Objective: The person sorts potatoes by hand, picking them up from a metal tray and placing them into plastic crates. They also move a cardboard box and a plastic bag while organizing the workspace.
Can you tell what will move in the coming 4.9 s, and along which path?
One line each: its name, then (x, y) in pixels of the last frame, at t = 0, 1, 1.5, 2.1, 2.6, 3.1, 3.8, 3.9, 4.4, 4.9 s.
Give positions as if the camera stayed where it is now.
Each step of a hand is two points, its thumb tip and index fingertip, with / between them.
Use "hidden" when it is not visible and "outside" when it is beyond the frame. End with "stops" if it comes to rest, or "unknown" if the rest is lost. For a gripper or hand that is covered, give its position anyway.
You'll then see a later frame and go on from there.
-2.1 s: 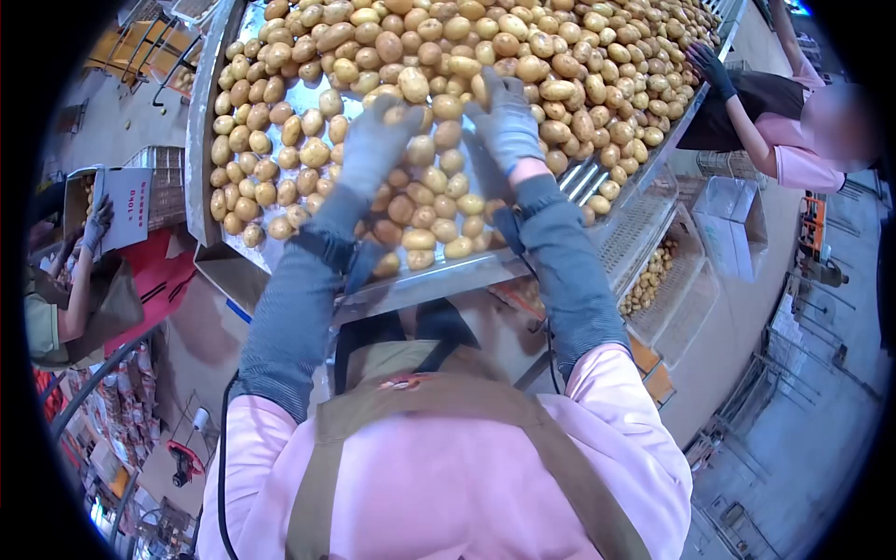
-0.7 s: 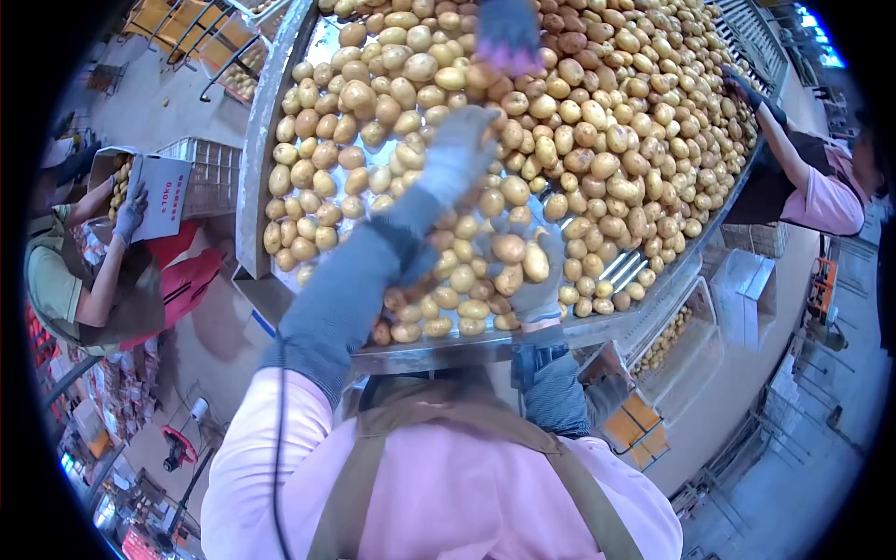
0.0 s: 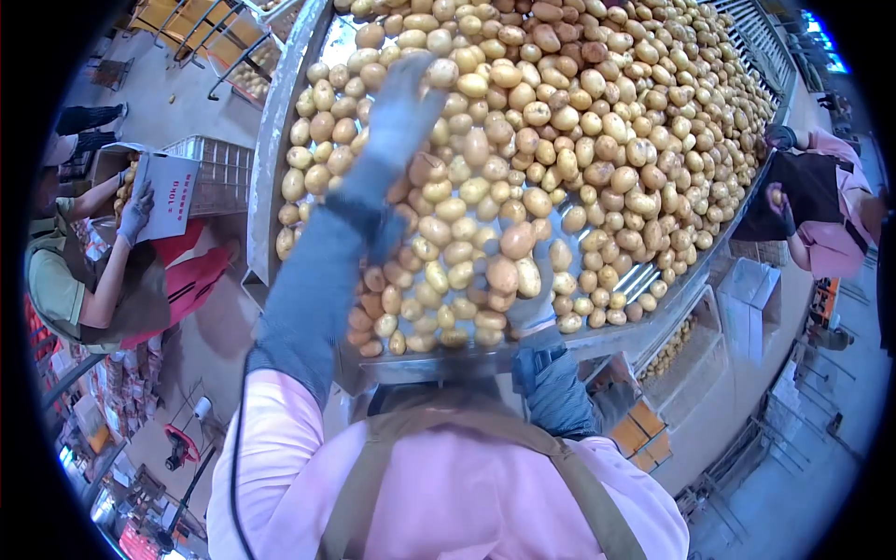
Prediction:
handful of large potatoes: (514, 266) (516, 248) (547, 290) (534, 285) (537, 278) (624, 348) (701, 398) (707, 400) (799, 379) hidden
brown oval potato: hidden hidden hidden hidden (441, 162) (563, 261) (660, 358) (659, 358) (641, 353) (597, 348)
left hand: (442, 91)/(434, 62) (460, 186)/(460, 160) (358, 62)/(326, 64) (362, 103)/(363, 76) (450, 171)/(447, 135) (633, 349)/(638, 331) (670, 349)/(675, 344) (662, 360)/(671, 346) (653, 345)/(653, 332) (600, 327)/(618, 319)
right hand: (516, 245)/(506, 227) (533, 236)/(534, 221) (565, 281)/(562, 266) (538, 285)/(539, 269) (555, 274)/(545, 259) (639, 333)/(629, 321) (705, 402)/(713, 393) (713, 400)/(721, 398) (793, 392)/(795, 383) (669, 325)/(665, 308)

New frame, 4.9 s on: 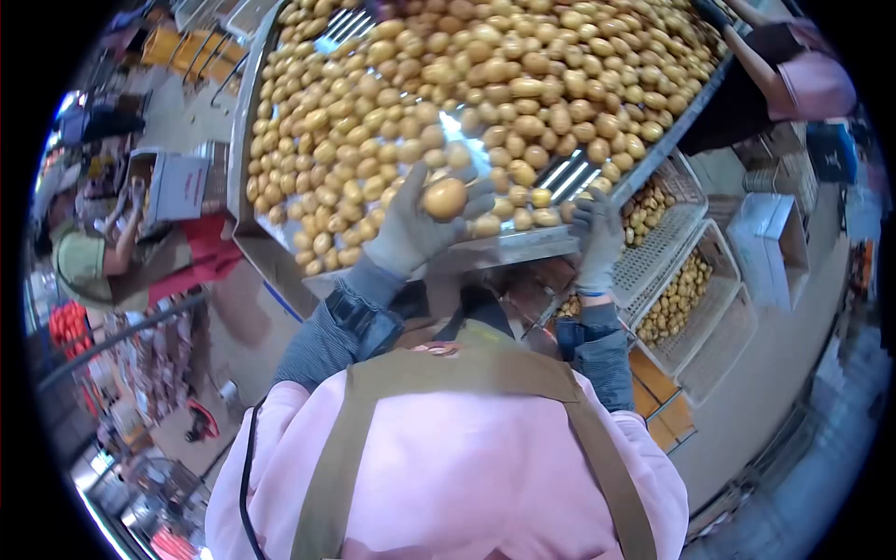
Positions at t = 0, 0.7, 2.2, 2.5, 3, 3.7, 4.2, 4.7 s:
handful of yellow potatoes: hidden hidden (341, 229) (398, 241) (437, 245) (757, 289) hidden hidden
left hand: (425, 165)/(471, 169) (278, 232)/(279, 225) (325, 216)/(325, 187) (340, 168)/(355, 153) (454, 123)/(464, 104) (575, 146)/(594, 126) (433, 198)/(445, 179) (297, 225)/(291, 214)
right hand: (598, 207)/(590, 190) (300, 136)/(291, 111) (364, 204)/(345, 208) (400, 216)/(389, 217) (439, 225)/(435, 210) (765, 281)/(757, 276) (661, 219)/(656, 207) (365, 210)/(351, 172)

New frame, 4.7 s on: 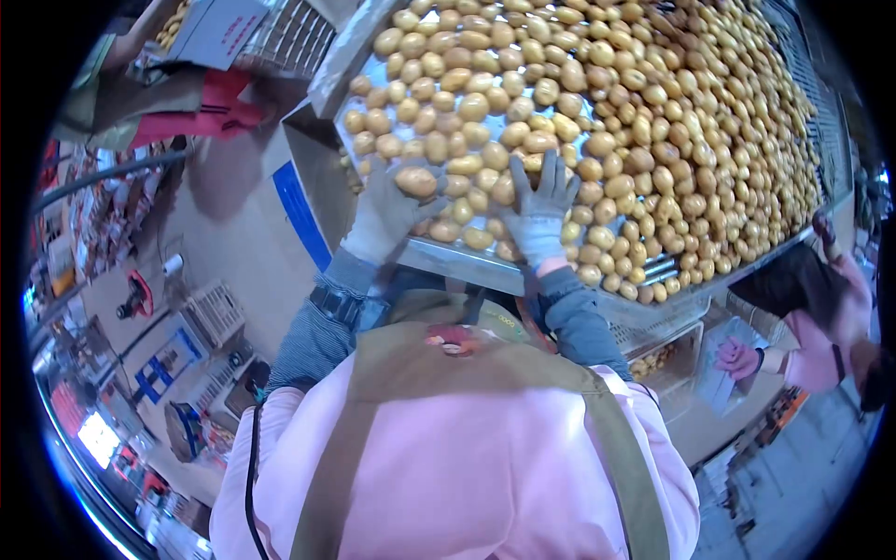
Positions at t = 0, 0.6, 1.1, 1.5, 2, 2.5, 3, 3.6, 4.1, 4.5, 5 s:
pair of potatoes: hidden (499, 131) (449, 182) (467, 218) (446, 195) hidden hidden hidden hidden hidden hidden
pale round potato: hidden hidden hidden (394, 192) (390, 207) (357, 197) (465, 221) hidden hidden hidden hidden
left hand: (435, 189)/(419, 162) (361, 166)/(355, 157) (467, 202)/(451, 154) (398, 178)/(406, 168) (390, 204)/(385, 187) (345, 192)/(355, 175) (470, 249)/(461, 208) (365, 177)/(364, 170) (380, 174)/(348, 158) (420, 236)/(413, 226) (408, 219)/(395, 198)
right hand: (498, 202)/(514, 159) (497, 150)/(509, 115) (454, 206)/(459, 170) (439, 220)/(444, 189) (429, 206)/(438, 176) (411, 115)/(416, 88) (469, 228)/(469, 208) (513, 266)/(522, 230) (384, 180)/(382, 147) (454, 169)/(451, 133) (464, 165)/(465, 134)

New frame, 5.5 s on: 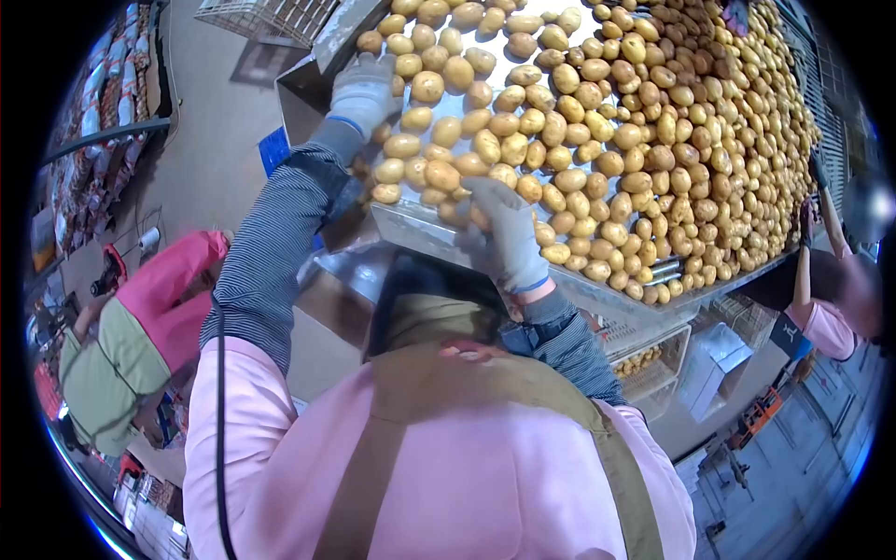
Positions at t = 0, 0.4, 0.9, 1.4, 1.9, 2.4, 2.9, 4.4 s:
yellow oval potato: (479, 216) (566, 297) hidden hidden hidden hidden hidden hidden
small brown potato: hidden hidden hidden hidden (379, 56) (545, 294) hidden hidden
left hand: (395, 97)/(390, 58) (559, 321)/(584, 267) (395, 146)/(388, 127) (339, 101)/(345, 89) (394, 52)/(374, 42) (498, 268)/(518, 255) (504, 197)/(509, 182) (505, 36)/(510, 27)
right hand: (469, 203)/(465, 194) (542, 293)/(569, 257) (635, 287)/(655, 274) (462, 57)/(465, 27) (597, 120)/(630, 103) (532, 291)/(531, 258) (607, 250)/(646, 239) (524, 72)/(531, 61)

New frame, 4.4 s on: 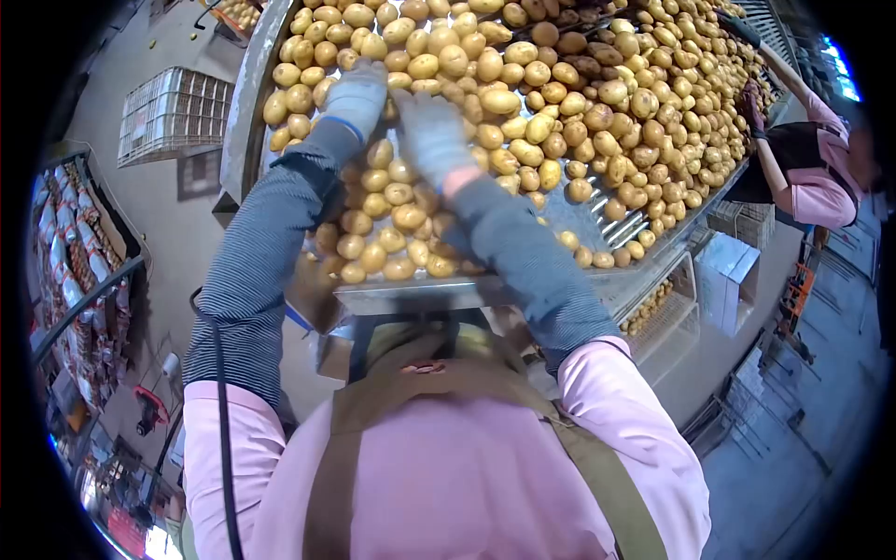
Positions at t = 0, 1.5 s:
left hand: (373, 89)/(374, 76) (492, 117)/(483, 96)
right hand: (401, 120)/(402, 106) (561, 173)/(575, 135)

